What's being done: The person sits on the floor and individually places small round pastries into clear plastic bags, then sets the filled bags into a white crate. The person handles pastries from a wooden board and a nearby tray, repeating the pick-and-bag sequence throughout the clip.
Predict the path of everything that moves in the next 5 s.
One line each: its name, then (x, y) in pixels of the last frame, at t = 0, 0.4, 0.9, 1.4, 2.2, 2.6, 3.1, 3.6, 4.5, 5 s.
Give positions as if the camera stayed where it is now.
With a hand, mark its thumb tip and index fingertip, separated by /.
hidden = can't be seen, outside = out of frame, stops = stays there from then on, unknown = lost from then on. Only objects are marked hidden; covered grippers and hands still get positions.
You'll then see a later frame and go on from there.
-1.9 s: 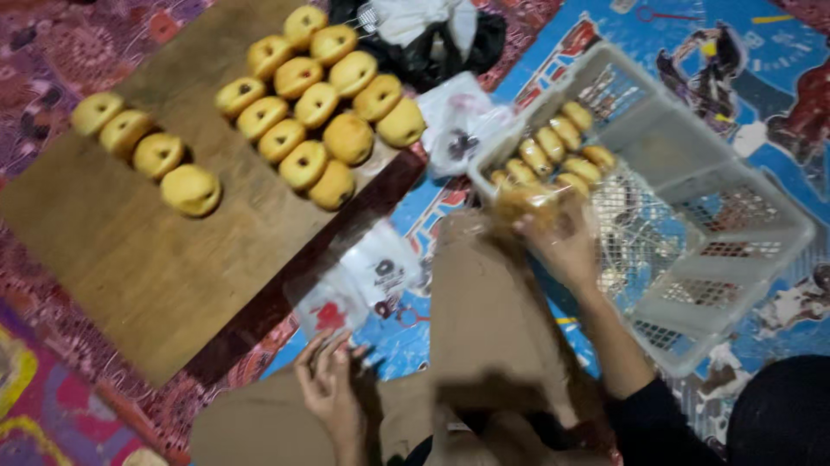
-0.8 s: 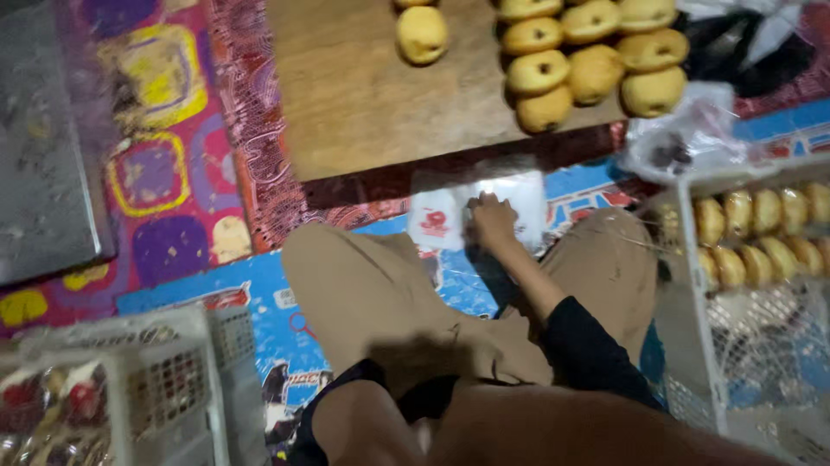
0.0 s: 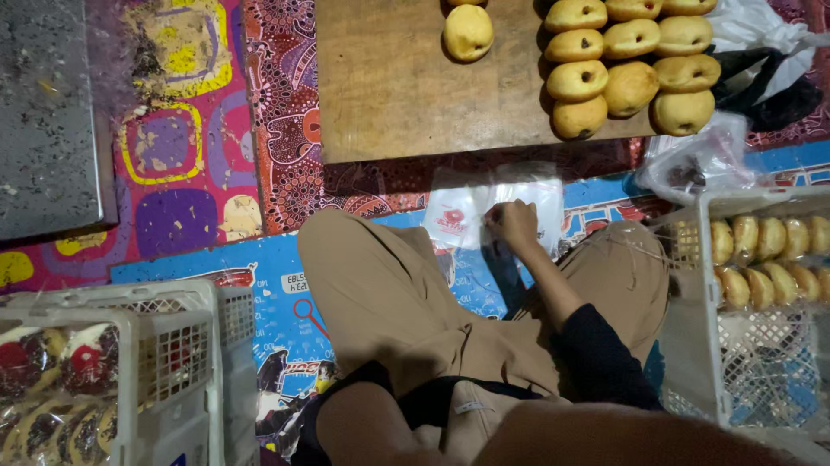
round golden pastry: (468, 34) (468, 34) (468, 34) (468, 34) (430, 105) (401, 161) (474, 273) (490, 328) (425, 261) (417, 243)
clear printed plastic bag: (521, 217) (495, 257) (517, 247) (559, 185) (348, 148) (391, 158) (475, 270) (492, 323) (425, 257) (432, 260)
left hand: (487, 338)/(476, 273) (506, 287)/(478, 231) (489, 220)/(509, 227) (553, 260)/(566, 230) (300, 147)/(339, 125) (362, 170)/(377, 118) (480, 244)/(479, 230) (475, 284)/(485, 284) (403, 237)/(411, 208) (420, 265)/(425, 259)
right hand: (488, 223)/(491, 220) (521, 210)/(520, 219) (513, 246)/(517, 226) (527, 220)/(536, 179) (431, 128)/(479, 68) (401, 196)/(446, 133) (455, 222)/(471, 219) (499, 290)/(484, 257) (507, 252)/(512, 225) (455, 258)/(459, 242)

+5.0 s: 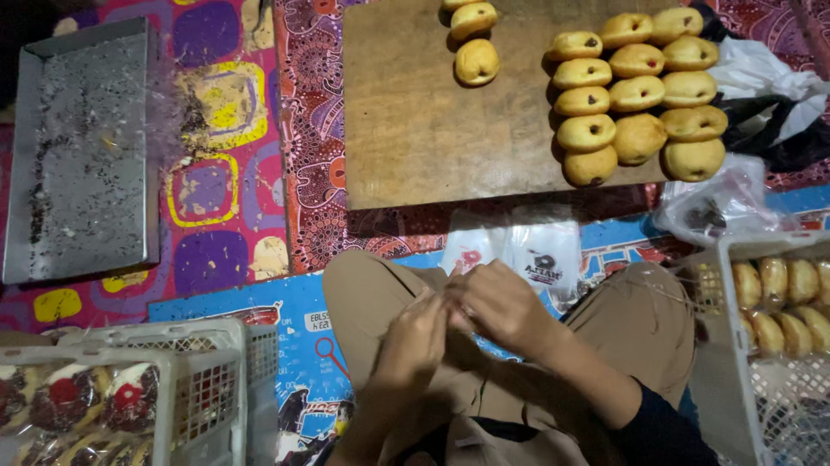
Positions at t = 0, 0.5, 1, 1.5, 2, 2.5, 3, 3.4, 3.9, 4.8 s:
round golden pastry: (436, 288) (428, 271) (433, 324) (415, 320) (372, 285) (423, 235) stops
round golden pastry: (476, 62) (476, 62) (476, 62) (476, 62) (476, 62) (476, 62) (476, 62) (476, 62) (430, 100) (459, 290)
clear printed plastic bag: (450, 304) (428, 276) (433, 321) (415, 313) (374, 289) (423, 235) stops
clear printed plastic bag: hidden hidden hidden hidden hidden (541, 258) (576, 284) (464, 246) (330, 211) (461, 286)
left hand: (439, 309)/(444, 303) (425, 307)/(404, 267) (405, 289)/(416, 295) (380, 281)/(388, 291) (353, 303)/(352, 303) (416, 229)/(399, 238) (578, 275)/(581, 269) (465, 230)/(466, 220) (285, 194)/(322, 172) (403, 247)/(382, 224)
right hand: (473, 302)/(476, 288) (429, 311)/(455, 256) (461, 291)/(441, 275) (439, 267)/(434, 271) (412, 285)/(408, 294) (558, 244)/(559, 238) (573, 296)/(565, 280) (463, 299)/(461, 256) (433, 124)/(447, 93) (467, 286)/(465, 271)

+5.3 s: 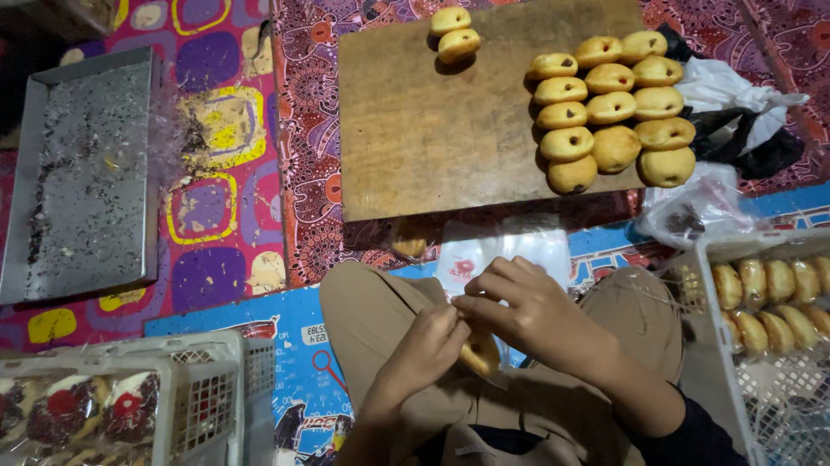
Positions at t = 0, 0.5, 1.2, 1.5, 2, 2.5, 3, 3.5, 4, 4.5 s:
round golden pastry: (479, 351) (415, 285) (428, 341) (412, 327) (386, 298) (412, 245) stops
round golden pastry: (458, 45) (458, 45) (458, 45) (458, 45) (458, 45) (458, 45) (458, 45) (458, 45) (433, 156) (412, 224)
clear printed plastic bag: (480, 351) (413, 275) (428, 331) (413, 320) (388, 301) (412, 245) stops
clear printed plastic bag: hidden hidden hidden hidden hidden (534, 265) (559, 275) (364, 221) (364, 215) (410, 223)
left hand: (468, 320)/(463, 325) (392, 279)/(403, 269) (393, 289)/(403, 298) (378, 277)/(382, 279) (355, 306)/(357, 311) (399, 233)/(385, 235) (575, 288)/(586, 280) (342, 196)/(348, 191) (325, 198)/(349, 189) (376, 217)/(393, 186)
right hand: (480, 323)/(461, 298) (561, 265)/(572, 243) (447, 289)/(438, 287) (438, 262)/(427, 270) (412, 306)/(409, 312) (550, 258)/(550, 249) (559, 293)/(555, 270) (430, 135)/(440, 115) (425, 170)/(451, 110) (430, 259)/(429, 230)

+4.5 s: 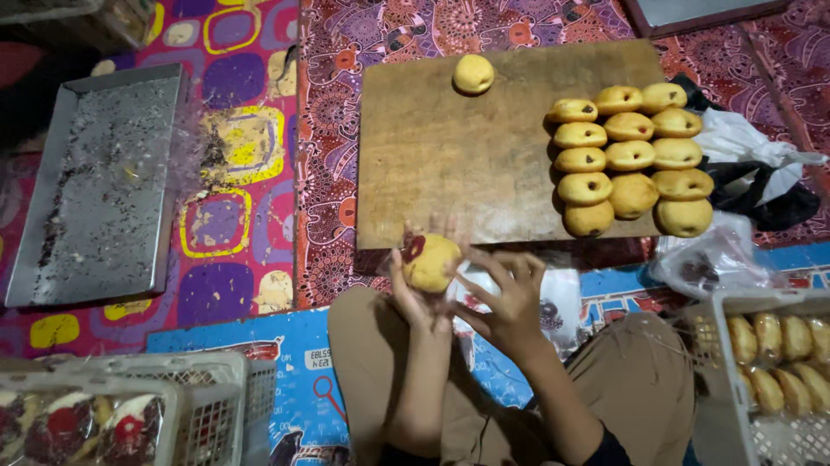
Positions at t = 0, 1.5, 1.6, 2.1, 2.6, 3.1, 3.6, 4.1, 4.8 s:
round golden pastry: hidden hidden hidden hidden hidden hidden hidden (429, 277) outside
round golden pastry: (418, 276) (418, 276) (418, 276) (418, 276) (418, 276) (418, 276) (418, 276) (425, 282) outside
round golden pastry: (432, 263) (488, 394) (488, 396) (429, 341) (435, 364) (398, 327) (402, 303) (421, 288) outside
clear printed plastic bag: hidden hidden hidden hidden hidden hidden hidden (429, 277) outside
clear printed plastic bag: (418, 276) (418, 276) (418, 276) (418, 276) (418, 276) (418, 276) (418, 276) (425, 282) outside
clear printed plastic bag: (425, 259) (483, 385) (483, 388) (425, 329) (434, 360) (400, 319) (402, 308) (419, 291) outside
left hand: (395, 253)/(413, 222) (467, 365)/(476, 335) (471, 367)/(473, 358) (405, 324)/(403, 298) (406, 326)/(418, 324) (360, 303)/(366, 300) (389, 296)/(379, 301) (425, 252)/(422, 266) (601, 356)/(601, 331)
right hand: (449, 301)/(452, 273) (491, 377)/(482, 348) (485, 367)/(476, 338) (589, 311)/(611, 279) (438, 357)/(440, 314) (437, 297)/(432, 299) (414, 309)/(436, 290) (422, 279)/(419, 278) outside

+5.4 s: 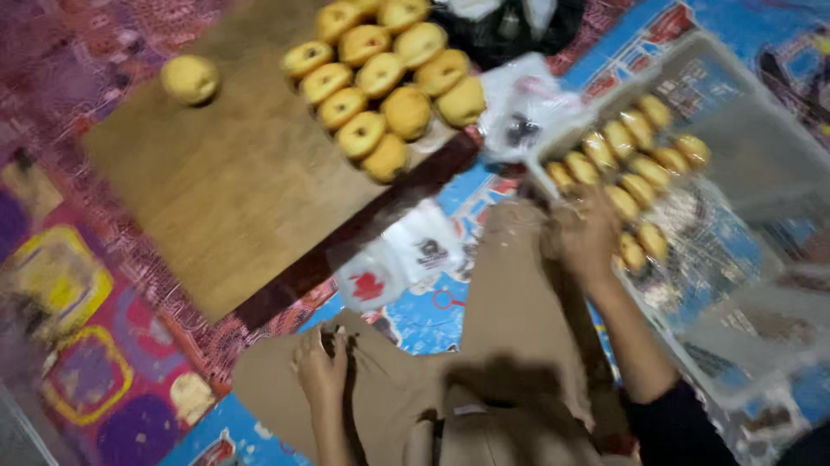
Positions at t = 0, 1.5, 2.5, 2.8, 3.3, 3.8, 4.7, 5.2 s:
round golden pastry: (189, 79) (179, 104) (230, 420) (239, 441) (275, 380) (255, 207) stops
golden filled pastry: (385, 159) (385, 159) (385, 159) (385, 159) (385, 159) (385, 159) (320, 331) (340, 331)
clear printed plastic bag: hidden (165, 371) (282, 331) (287, 337) (285, 348) (269, 367) (310, 335) (340, 340)
left hand: (341, 332)/(325, 324) (135, 389)/(135, 374) (251, 345)/(260, 321) (254, 349)/(268, 320) (251, 362)/(264, 343) (237, 379)/(246, 362) (283, 339)/(289, 306) (299, 327)/(313, 288)
right hand: (560, 210)/(570, 199) (196, 130)/(176, 75) (283, 408)/(275, 333) (284, 426)/(281, 335) (312, 382)/(288, 342) (304, 224)/(302, 192) (324, 367)/(322, 287) (339, 363)/(324, 359)

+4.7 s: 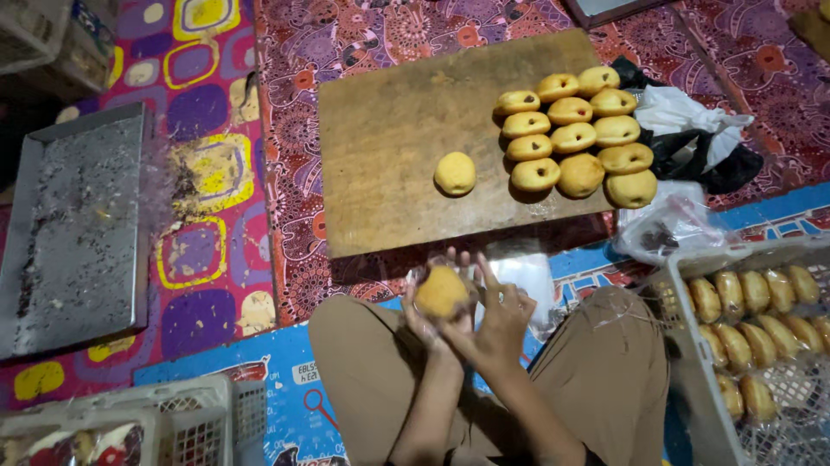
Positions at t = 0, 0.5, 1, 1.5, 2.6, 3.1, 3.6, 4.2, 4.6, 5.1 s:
golden filled pastry: (441, 294) (456, 304) (477, 291) (480, 355) (496, 324) (494, 330) (494, 335) (521, 362) (517, 366) (493, 361)
clear printed plastic bag: (437, 291) (459, 308) (481, 292) (482, 356) (499, 322) (498, 327) (498, 336) (524, 365) (521, 369) (498, 362)
left hand: (405, 286)/(426, 261) (421, 283)/(445, 260) (369, 264)/(426, 238) (384, 263)/(445, 236) (467, 303)/(488, 303) (470, 305)/(487, 305) (499, 355)/(488, 316) (506, 336)/(506, 330) (502, 337)/(494, 342) (486, 336)/(489, 333)
right hand: (439, 322)/(482, 253) (460, 322)/(456, 310) (487, 303)/(494, 293) (488, 346)/(476, 328) (551, 345)/(556, 316) (533, 359)/(533, 319) (533, 344)/(513, 333) (525, 339)/(515, 314) (521, 343)/(506, 322) (495, 336)/(502, 322)

